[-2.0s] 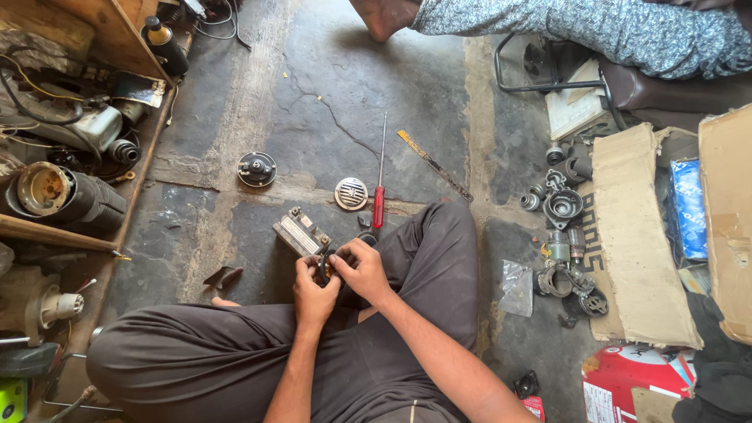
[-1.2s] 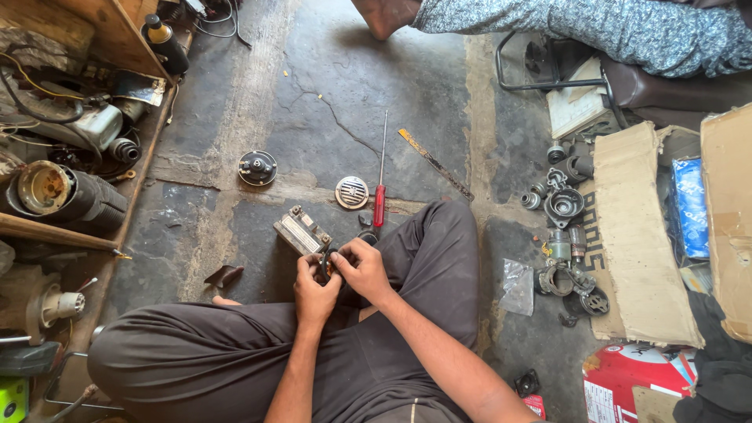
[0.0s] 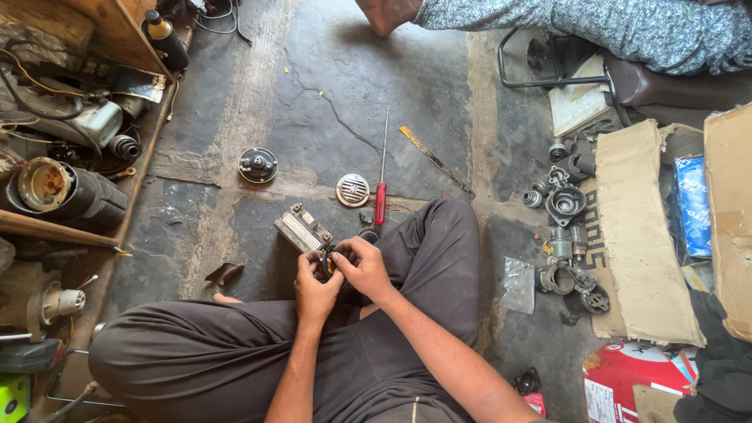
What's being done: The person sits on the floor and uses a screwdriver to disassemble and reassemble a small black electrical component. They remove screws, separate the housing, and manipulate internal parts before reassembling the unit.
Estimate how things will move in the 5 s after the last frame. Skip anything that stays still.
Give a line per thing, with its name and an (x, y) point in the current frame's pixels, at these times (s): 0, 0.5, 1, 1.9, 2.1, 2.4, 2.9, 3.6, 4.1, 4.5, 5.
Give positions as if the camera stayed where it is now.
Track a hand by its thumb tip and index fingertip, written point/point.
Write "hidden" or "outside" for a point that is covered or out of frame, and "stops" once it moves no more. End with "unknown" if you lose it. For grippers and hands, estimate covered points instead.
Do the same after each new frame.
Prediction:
round black horn housing with copper coil: (324, 264) (331, 265) (309, 258) (327, 246) (329, 244) (327, 244) (329, 251) (325, 260) (326, 267) (335, 268) (340, 264)
small silver wrench: hidden hidden (348, 266) hidden hidden hidden (375, 230) (362, 237) (357, 254) (352, 259) (354, 260)
left hand: (341, 264)/(322, 255) (344, 267)/(324, 254) (303, 257)/(299, 247) (312, 255)/(319, 234) (317, 252)/(319, 234) (317, 253)/(314, 237) (324, 263)/(313, 243) (297, 268)/(320, 248) (322, 270)/(321, 247) (335, 265)/(333, 249) (323, 259)/(334, 238)
right hand: (335, 256)/(338, 250) (340, 256)/(344, 250) (370, 230)/(372, 225) (357, 256)/(357, 248) (359, 250)/(357, 244) (359, 231)/(363, 214) (380, 230)/(375, 222) (368, 241)/(363, 230) (374, 260)/(361, 245) (363, 259)/(356, 252) (361, 260)/(358, 253)

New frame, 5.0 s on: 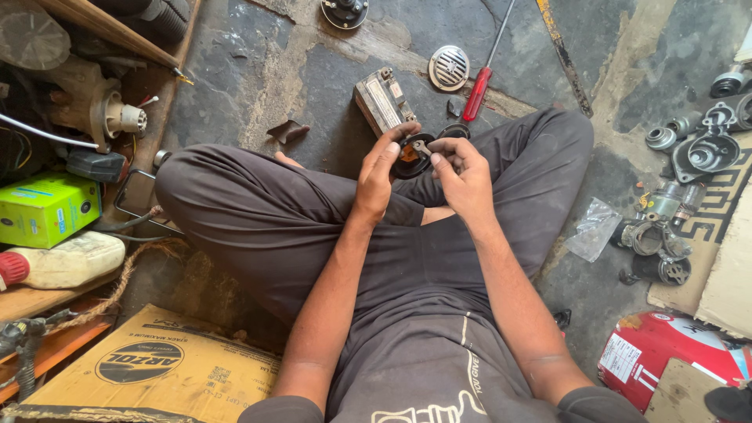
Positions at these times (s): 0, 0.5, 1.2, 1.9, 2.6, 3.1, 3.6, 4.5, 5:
round black horn housing with copper coil: (411, 155) (423, 149) (407, 168) (406, 178) (401, 177) (403, 180) stops
small silver wrench: (431, 155) (432, 185) (438, 164) (418, 181) (427, 172) (425, 175) (416, 187) (423, 178) (419, 180)
left hand: (395, 143)/(412, 122) (425, 169)/(418, 142) (393, 142)/(410, 147) (407, 155)/(402, 157) (396, 148)/(396, 150) (401, 151)/(397, 154) (404, 154)/(402, 155) (403, 157)/(408, 153) (402, 159)/(399, 159)
right hand: (434, 156)/(432, 147) (434, 163)/(429, 159) (436, 166)/(436, 155) (421, 178)/(417, 175) (424, 174)/(425, 167) (423, 173)/(429, 170) (423, 183)/(417, 186) (423, 175)/(424, 175) (419, 182)/(422, 179)

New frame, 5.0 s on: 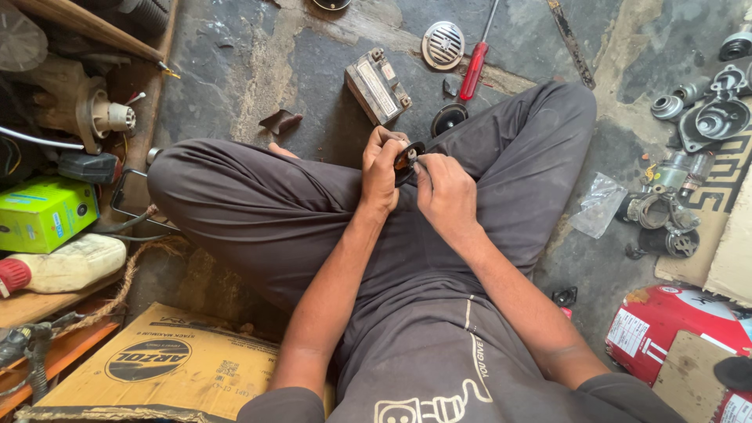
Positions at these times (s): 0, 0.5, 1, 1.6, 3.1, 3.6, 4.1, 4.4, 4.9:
small silver wrench: (417, 163) (416, 182) (425, 160) (411, 167) (429, 161) (427, 162) (424, 173) stops
left hand: (400, 143)/(397, 143) (394, 137)/(395, 138) (395, 142)/(396, 142) (391, 146)/(392, 146) (400, 139)/(412, 139) (402, 143)/(411, 143) (405, 151)/(409, 146) (402, 150)/(405, 146) (389, 139)/(394, 133)
right hand: (418, 166)/(421, 163) (420, 172)/(416, 171) (427, 161)/(425, 157) (411, 164)/(420, 171) (432, 161)/(440, 162) (429, 160)/(437, 162) (423, 171)/(435, 172) (415, 168)/(428, 173) (420, 170)/(429, 180)

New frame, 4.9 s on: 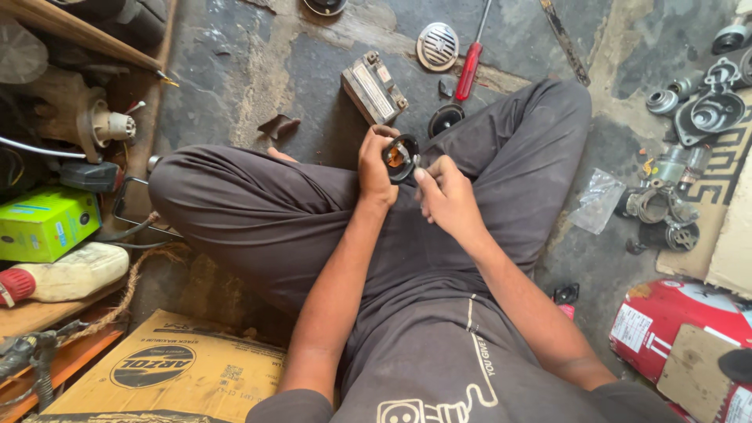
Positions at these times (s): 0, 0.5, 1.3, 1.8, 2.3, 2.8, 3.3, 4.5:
left hand: (387, 142)/(392, 135) (401, 146)/(409, 144) (404, 148)/(410, 146) (399, 149)/(405, 147) (399, 146)/(401, 141) (389, 144)/(398, 139) (396, 146)/(404, 144) (390, 148)/(398, 146)
right hand: (418, 171)/(427, 181) (422, 168)/(441, 167) (421, 165)/(438, 166) (418, 165)/(432, 169) (414, 161)/(419, 173) (422, 163)/(436, 169) (421, 162)/(439, 162) (409, 162)/(425, 166)

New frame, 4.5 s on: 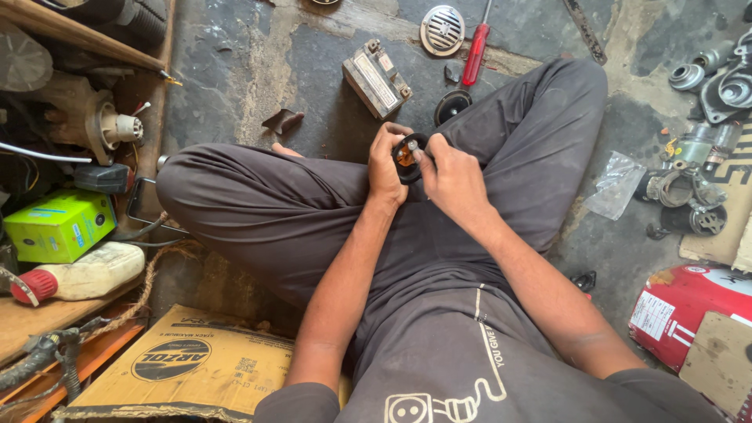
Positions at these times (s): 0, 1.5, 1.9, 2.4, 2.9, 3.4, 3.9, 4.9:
left hand: (397, 138)/(404, 136) (397, 136)/(403, 133) (397, 136)/(403, 133) (391, 137)/(393, 129) (380, 130)/(389, 125) (397, 132)/(403, 132) (397, 136)/(405, 135) (393, 137)/(399, 132)
right hand: (415, 151)/(433, 155) (420, 152)/(443, 155) (416, 151)/(438, 154) (406, 144)/(413, 160) (418, 150)/(434, 156) (421, 149)/(443, 147) (419, 150)/(438, 154) (416, 151)/(429, 166)

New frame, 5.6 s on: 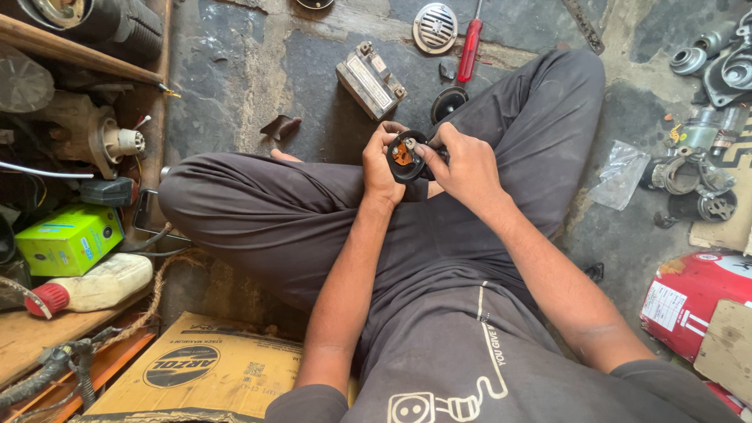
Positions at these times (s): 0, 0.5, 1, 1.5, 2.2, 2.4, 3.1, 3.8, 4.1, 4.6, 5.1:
round black horn housing with copper coil: (407, 154) (403, 157) (401, 147) (406, 151) (409, 153) (412, 154) (407, 159) (410, 150) (406, 155) (486, 182) (473, 191)
left hand: (390, 135)/(400, 131) (390, 140)/(396, 134) (386, 136)/(389, 130) (388, 135)/(392, 135) (390, 131)/(396, 131) (396, 130)/(401, 132) (393, 137)/(398, 131) (394, 137)/(393, 132) (415, 150)/(397, 128) (525, 198)/(486, 147) (496, 210)/(475, 166)
right hand: (417, 148)/(439, 147) (412, 149)/(432, 153) (407, 147)/(414, 157) (414, 152)/(428, 160) (421, 148)/(438, 146) (424, 146)/(441, 145) (417, 152)/(433, 155) (414, 151)/(420, 160) (424, 156)/(421, 160) (517, 190)/(470, 159) (490, 188)/(470, 187)

